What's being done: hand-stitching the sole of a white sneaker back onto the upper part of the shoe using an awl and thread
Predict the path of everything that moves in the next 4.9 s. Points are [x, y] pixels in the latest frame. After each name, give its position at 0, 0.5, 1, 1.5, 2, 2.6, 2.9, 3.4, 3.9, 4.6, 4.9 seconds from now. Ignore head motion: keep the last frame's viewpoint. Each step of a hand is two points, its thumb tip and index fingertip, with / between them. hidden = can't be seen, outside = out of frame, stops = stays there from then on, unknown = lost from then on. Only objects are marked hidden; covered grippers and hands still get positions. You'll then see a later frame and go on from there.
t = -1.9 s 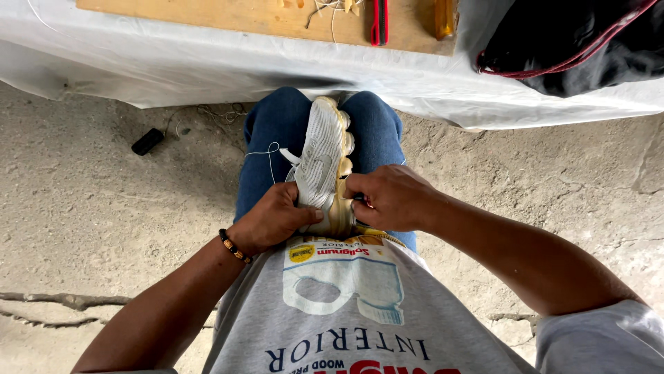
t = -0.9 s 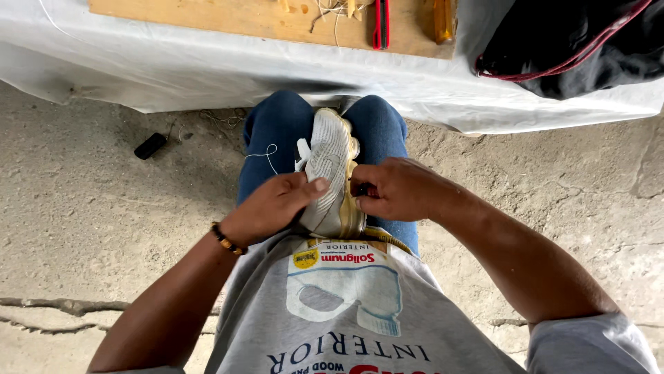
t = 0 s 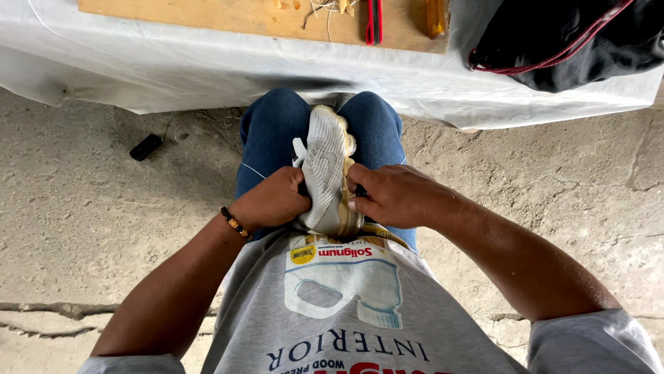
awl with red and black handle: [360, 190] [372, 193] [373, 199] [376, 192] [372, 192] [370, 188] [375, 192] [594, 114] [373, 187] [363, 200] [361, 200]
white stitching thread: [254, 170] [256, 172] [254, 174] [354, 183] [267, 168] [352, 187] [351, 190] [401, 154] [290, 194] [349, 189] [348, 189]
left hand: [317, 198]/[331, 194] [315, 200]/[327, 197] [320, 207]/[320, 195] [279, 184]/[269, 192] [244, 161]/[236, 143] [292, 189]/[291, 186] [291, 189]/[289, 188] [287, 191]/[289, 188] [266, 189]/[256, 208] [295, 197]/[278, 193] [275, 179]/[246, 192]
right hand: [350, 201]/[353, 190] [347, 204]/[376, 188] [371, 188]/[363, 183] [344, 212]/[364, 190] [364, 198]/[361, 187] [369, 190]/[365, 180] [376, 194]/[362, 197] [648, 96]/[593, 90] [358, 194]/[362, 192] [329, 214]/[363, 203] [326, 214]/[360, 206]

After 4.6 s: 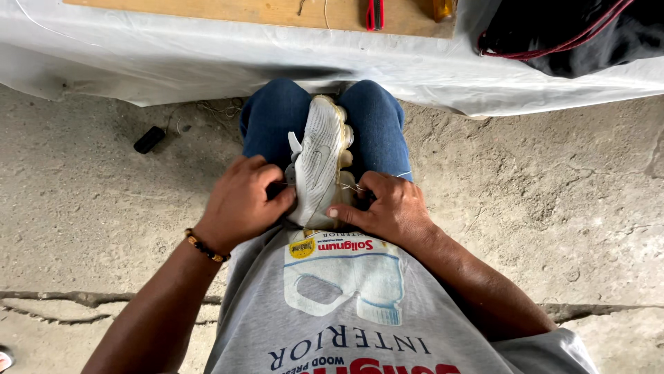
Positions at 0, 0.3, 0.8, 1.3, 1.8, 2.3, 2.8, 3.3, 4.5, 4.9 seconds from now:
awl with red and black handle: [365, 194] [363, 195] [404, 179] [381, 206] [376, 205] [366, 203] [363, 198] [355, 198] [366, 192] [370, 195]
white stitching thread: [349, 186] [347, 186] [356, 185] [381, 164] stops
left hand: [296, 192]/[278, 187] [274, 174]/[246, 187] [278, 178]/[276, 169] [323, 210]/[328, 205] [325, 211]/[327, 207] [324, 215]/[328, 210] [328, 214]/[331, 208] [321, 214]/[323, 210] [316, 197]/[331, 195] [311, 201]/[326, 202]
right hand: [330, 210]/[365, 198] [327, 209]/[363, 200] [376, 181]/[378, 183] [370, 209]/[360, 188] [372, 204]/[353, 190] [369, 203]/[356, 203] [360, 206]/[355, 200] [353, 210]/[351, 199] [360, 203]/[369, 195] [354, 209]/[377, 195]

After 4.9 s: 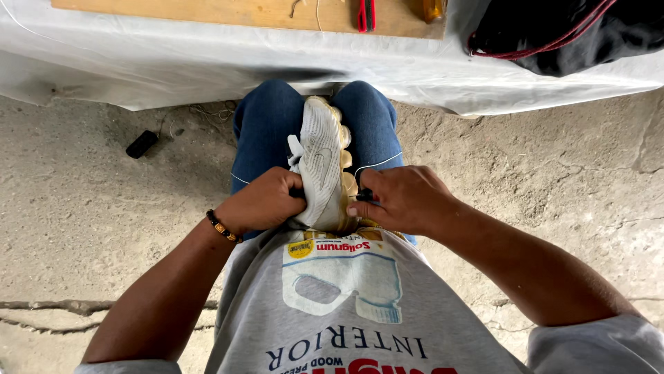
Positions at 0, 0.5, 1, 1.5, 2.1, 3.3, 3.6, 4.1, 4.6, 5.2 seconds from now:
awl with red and black handle: [365, 195] [398, 189] [384, 198] [375, 197] [366, 190] [358, 186] [361, 187] [371, 191] [370, 195] [374, 189]
white stitching thread: [378, 163] [374, 165] [379, 164] [379, 164] [379, 164] [386, 162] [387, 162] [380, 163] [376, 166] [261, 161]
left hand: [307, 203]/[321, 203] [308, 197]/[317, 198] [307, 198]/[312, 191] [317, 211]/[323, 208] [321, 202]/[325, 207] [312, 187]/[326, 189] [312, 192]/[334, 182] [314, 199]/[333, 196] [302, 204]/[306, 190] [232, 152]/[217, 170]
right hand: [349, 210]/[371, 195] [370, 212]/[381, 181] [376, 207]/[368, 191] [366, 200]/[368, 197] [355, 203]/[353, 194] [356, 194]/[358, 185] [355, 201]/[358, 187] [347, 204]/[376, 187] [366, 185]/[361, 185] [346, 205]/[366, 185]

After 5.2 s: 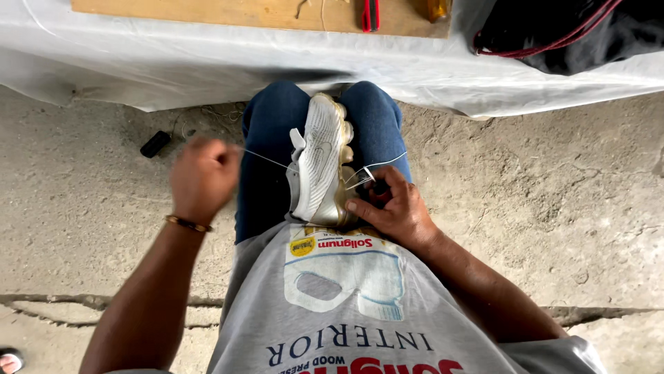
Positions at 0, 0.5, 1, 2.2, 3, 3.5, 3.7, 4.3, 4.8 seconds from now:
awl with red and black handle: [378, 188] [377, 186] [374, 185] [453, 185] [402, 211] [368, 194] [367, 193] [427, 176] [386, 208]
white stitching thread: [266, 159] [260, 162] [351, 184] [378, 176] [391, 164] [345, 188] [344, 189] [384, 170] [373, 174]
left hand: [238, 152]/[224, 168] [226, 149]/[212, 136] [296, 181]/[301, 173] [296, 187]/[294, 183] [289, 192]/[298, 186] [292, 191]/[270, 185] [277, 181]/[249, 193] [308, 199]/[304, 180] [326, 211]/[332, 203]
right hand: [349, 204]/[370, 184] [365, 191]/[362, 179] [368, 185]/[361, 177] [463, 183]/[433, 168] [396, 192]/[372, 201] [336, 204]/[363, 193] [334, 205]/[364, 196] [409, 176]/[400, 159] [379, 211]/[366, 193]

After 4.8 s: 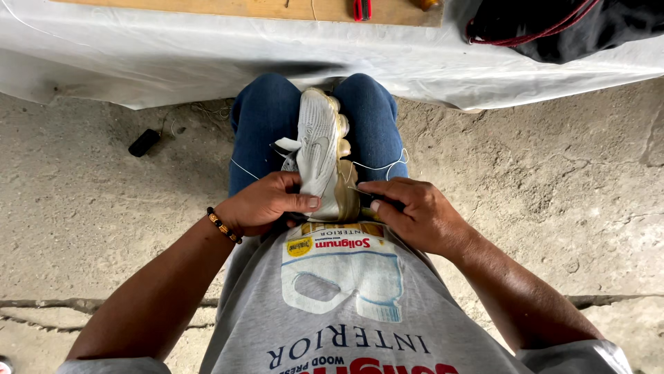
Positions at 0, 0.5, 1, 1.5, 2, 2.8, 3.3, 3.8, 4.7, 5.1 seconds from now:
awl with red and black handle: [382, 201] [379, 198] [371, 196] [364, 194] [353, 193] [371, 181] [365, 182] [370, 186] stops
white stitching thread: [382, 167] [382, 167] [382, 167] [382, 167] [382, 167] [273, 195] [234, 165] [243, 162] stops
left hand: [321, 205]/[327, 197] [323, 205]/[329, 196] [328, 207]/[332, 199] [326, 208]/[330, 202] [324, 206]/[328, 200] [273, 194]/[268, 197] [307, 186]/[324, 179] [308, 197]/[330, 196] [312, 184]/[332, 177] [327, 192]/[343, 181]
right hand: [375, 204]/[362, 185] [373, 199]/[357, 185] [375, 196]/[357, 189] [362, 201]/[353, 199] [352, 203]/[351, 193] [362, 190]/[363, 179] [362, 193]/[363, 180] [360, 193]/[369, 181] [365, 190]/[368, 180] [360, 196]/[368, 182]

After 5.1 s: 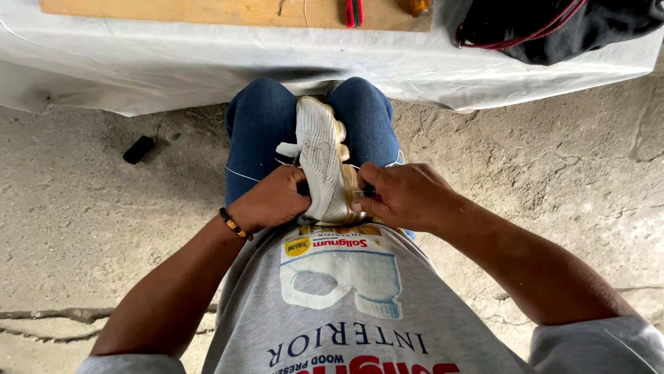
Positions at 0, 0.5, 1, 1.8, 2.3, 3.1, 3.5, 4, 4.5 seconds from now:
awl with red and black handle: [366, 191] [388, 182] [401, 178] [381, 194] [385, 188] [397, 215] [369, 189] [380, 197] [376, 197]
white stitching thread: [243, 175] [366, 172] [365, 174] [354, 180] [360, 179] [278, 174] [241, 156] [248, 153] [248, 153]
left hand: [325, 197]/[341, 186] [325, 197]/[327, 182] [308, 193]/[301, 200] [295, 187]/[292, 171] [302, 188]/[287, 193] [258, 166]/[234, 184] [195, 143]/[184, 168] [299, 200]/[311, 185] [317, 206]/[327, 197]
right hand: [357, 201]/[365, 187] [350, 211]/[386, 179] [373, 186]/[379, 176] [367, 163]/[363, 178] [378, 166]/[373, 180] [377, 225]/[387, 223] [337, 214]/[353, 181] [371, 202]/[357, 184] [374, 197]/[358, 186]

